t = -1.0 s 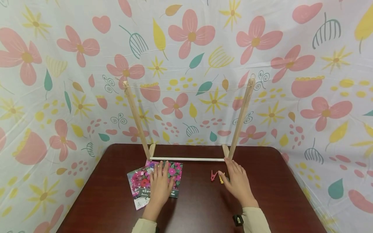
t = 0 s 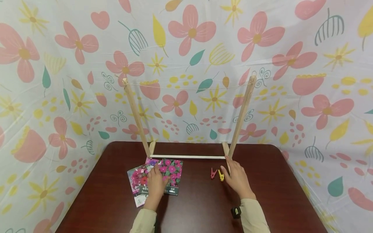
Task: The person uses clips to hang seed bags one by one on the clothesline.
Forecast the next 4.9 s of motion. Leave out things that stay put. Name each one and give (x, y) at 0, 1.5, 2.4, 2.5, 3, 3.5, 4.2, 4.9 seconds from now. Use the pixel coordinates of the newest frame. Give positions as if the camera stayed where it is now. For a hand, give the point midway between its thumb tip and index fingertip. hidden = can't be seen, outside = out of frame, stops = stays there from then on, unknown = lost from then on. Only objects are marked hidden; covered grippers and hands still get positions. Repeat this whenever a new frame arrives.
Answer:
red clothespin: (213, 173) (213, 173) (213, 173) (213, 173) (212, 173) hidden hidden (214, 162)
right hand: (229, 162) (220, 168) (218, 171) (218, 171) (218, 170) (220, 170) (218, 165) (218, 162)

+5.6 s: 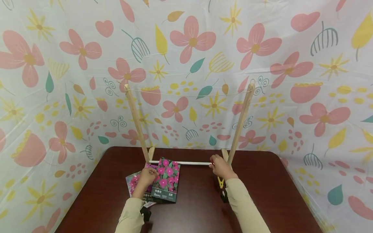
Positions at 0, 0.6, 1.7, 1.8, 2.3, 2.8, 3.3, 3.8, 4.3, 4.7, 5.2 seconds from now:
pink flower seed packet: (166, 180) (165, 178) (162, 171) (162, 170) (161, 166) (159, 161) (157, 155) (154, 145) (153, 137) (153, 132) (153, 126)
red clothespin: (212, 162) (207, 157) (199, 146) (199, 146) (196, 143) (191, 137) (188, 132) (180, 123) (173, 112) (165, 102) (156, 89)
left hand: (163, 174) (161, 174) (159, 166) (159, 165) (156, 162) (153, 157) (152, 151) (149, 143) (146, 135) (146, 131) (146, 124)
right hand: (216, 163) (211, 158) (203, 148) (202, 148) (199, 146) (195, 140) (192, 135) (186, 127) (178, 115) (170, 103) (161, 89)

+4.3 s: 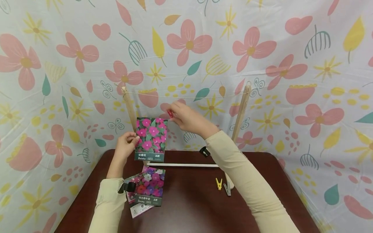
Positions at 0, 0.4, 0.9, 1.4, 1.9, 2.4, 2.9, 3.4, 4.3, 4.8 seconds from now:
pink flower seed packet: (151, 139) (150, 134) (150, 128) (150, 125) (149, 122) (150, 121) stops
red clothespin: (170, 114) (163, 104) (154, 91) (155, 86) (152, 89) (148, 90) stops
left hand: (144, 137) (144, 133) (144, 126) (143, 123) (142, 120) (143, 118) (142, 118) (142, 118) stops
right hand: (175, 117) (167, 105) (158, 91) (160, 85) (156, 86) (152, 88) stops

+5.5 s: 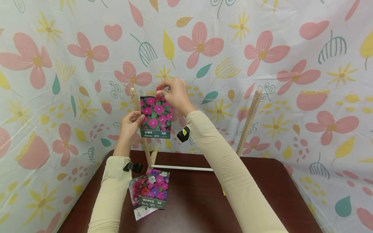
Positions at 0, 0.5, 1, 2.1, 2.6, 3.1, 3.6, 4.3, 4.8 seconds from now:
left hand: (149, 115) (151, 114) (150, 116) (149, 127) (147, 141) (152, 153) (154, 163) (156, 177) (154, 181)
right hand: (162, 90) (162, 92) (165, 92) (204, 122) (228, 142) (244, 155) (241, 164) (232, 174) (231, 181)

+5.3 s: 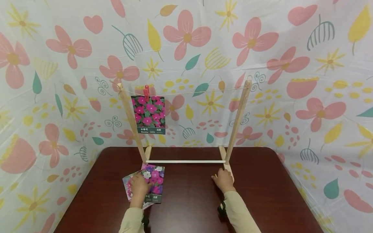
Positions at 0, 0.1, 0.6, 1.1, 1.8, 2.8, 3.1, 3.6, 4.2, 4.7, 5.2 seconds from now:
multicolored petunia seed packet: (152, 184) (152, 184) (152, 184) (152, 185) (152, 185) (153, 182) (152, 180) (154, 178) (158, 175) (161, 171) (164, 165)
yellow clothespin: hidden hidden hidden hidden hidden (217, 169) (218, 168) (218, 165) (219, 161) (218, 155) (217, 147)
left hand: (152, 180) (152, 181) (151, 182) (151, 183) (147, 183) (148, 177) (149, 175) (151, 173) (154, 170) (156, 166) (159, 160)
right hand: (222, 176) (221, 176) (222, 174) (222, 175) (223, 176) (224, 171) (222, 169) (223, 167) (222, 161) (221, 155) (220, 147)

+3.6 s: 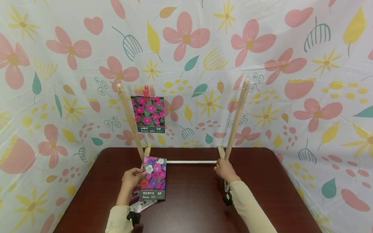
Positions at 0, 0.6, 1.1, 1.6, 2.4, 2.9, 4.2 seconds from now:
multicolored petunia seed packet: (153, 178) (157, 175) (160, 170) (164, 165) (169, 152) (173, 144) (181, 134)
yellow clothespin: (217, 165) (218, 160) (217, 154) (216, 147) (214, 137) (214, 128) (213, 109)
left hand: (151, 173) (153, 170) (155, 166) (158, 160) (163, 148) (166, 141) (173, 130)
right hand: (222, 167) (221, 161) (220, 155) (219, 147) (218, 138) (217, 129) (218, 109)

